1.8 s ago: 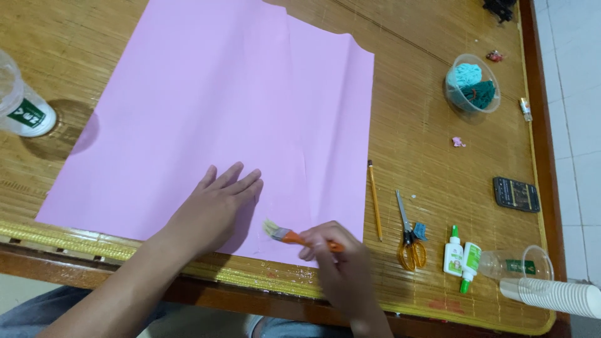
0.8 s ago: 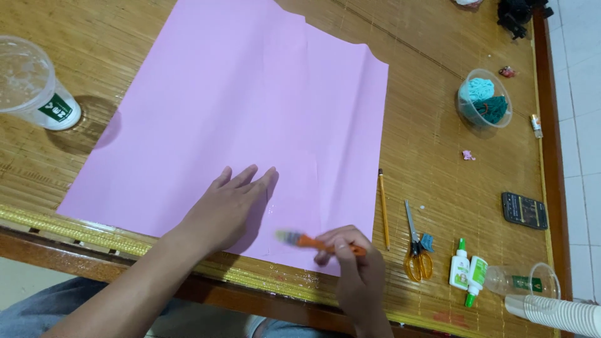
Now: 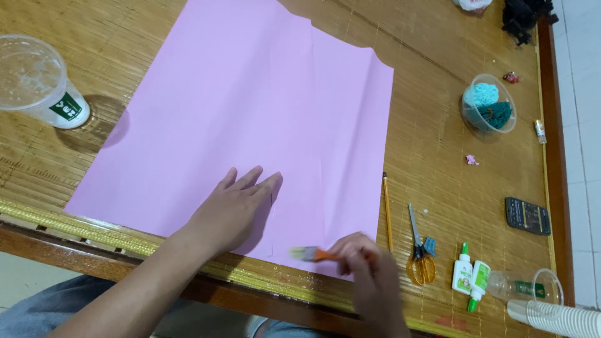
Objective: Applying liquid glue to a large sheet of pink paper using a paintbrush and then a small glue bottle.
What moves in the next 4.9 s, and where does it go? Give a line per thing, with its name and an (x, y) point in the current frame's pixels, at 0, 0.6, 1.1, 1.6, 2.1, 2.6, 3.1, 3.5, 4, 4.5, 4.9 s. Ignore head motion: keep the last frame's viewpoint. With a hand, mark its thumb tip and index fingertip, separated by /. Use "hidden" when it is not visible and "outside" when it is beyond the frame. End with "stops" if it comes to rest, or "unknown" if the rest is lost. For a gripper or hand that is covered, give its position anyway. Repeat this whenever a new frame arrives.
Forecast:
orange-handled paintbrush: (329, 256) (360, 253) (356, 241) (342, 232) (324, 227) (349, 223) (353, 223) (317, 220) (313, 229) (319, 218) (312, 221)
left hand: (238, 207)/(276, 177) (237, 210)/(276, 179) (240, 209)/(275, 178) (236, 208)/(275, 179) (246, 209)/(275, 178) (236, 211)/(277, 177) (237, 210)/(276, 176) (250, 207)/(274, 173) stops
right hand: (352, 248)/(341, 267) (389, 246)/(375, 258) (378, 239)/(360, 239) (368, 239)/(351, 234) (348, 235)/(335, 232) (368, 231)/(355, 227) (379, 227)/(366, 226) (345, 226)/(331, 226) (336, 229)/(320, 228) (341, 225)/(329, 218) (339, 226)/(325, 221)

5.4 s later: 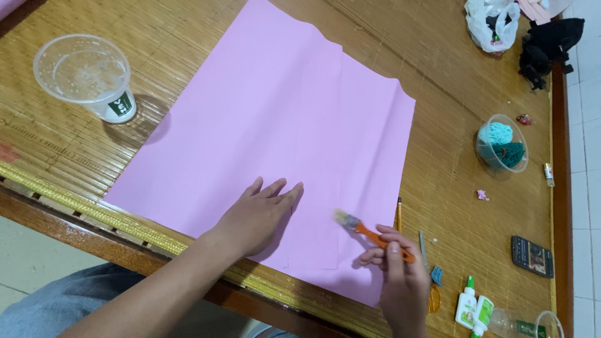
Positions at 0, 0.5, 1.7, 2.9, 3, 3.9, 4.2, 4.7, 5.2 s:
orange-handled paintbrush: (372, 236) (365, 237) (357, 243) (394, 250) (374, 238) (353, 231) (342, 231) (373, 240) (357, 249)
left hand: (262, 216)/(299, 187) (273, 213)/(298, 186) stops
right hand: (394, 245)/(382, 238) (387, 246)/(380, 237) (378, 248)/(367, 243) (419, 258)/(413, 253) (395, 251)/(389, 242) (372, 245)/(363, 234) (366, 248)/(356, 235) (389, 250)/(378, 242) (384, 257)/(376, 255)

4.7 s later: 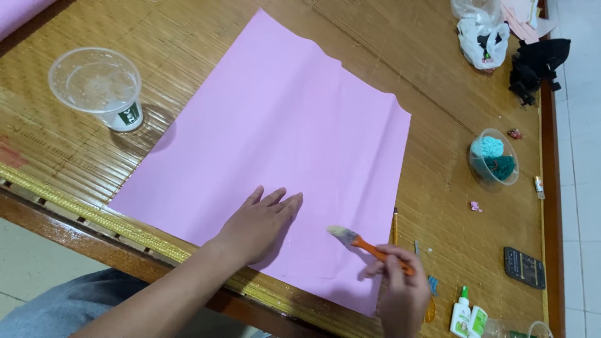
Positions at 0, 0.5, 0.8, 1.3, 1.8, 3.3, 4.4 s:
orange-handled paintbrush: (370, 249) (355, 257) (373, 260) (338, 264) (364, 244) (356, 257) (356, 257)
white glue bottle with green cap: (461, 315) (461, 315) (461, 315) (461, 315) (461, 315) (459, 306) (338, 305)
left hand: (269, 224)/(298, 198) (273, 223)/(298, 197) (270, 223)/(298, 198) (271, 224)/(298, 198) (270, 223)/(298, 198) (270, 224)/(300, 199) (343, 283)/(362, 284)
right hand: (385, 258)/(375, 250) (380, 265)/(373, 264) (388, 269)/(382, 264) (364, 270)/(353, 266) (377, 260)/(369, 250) (444, 311)/(459, 316) (367, 301)/(354, 281)

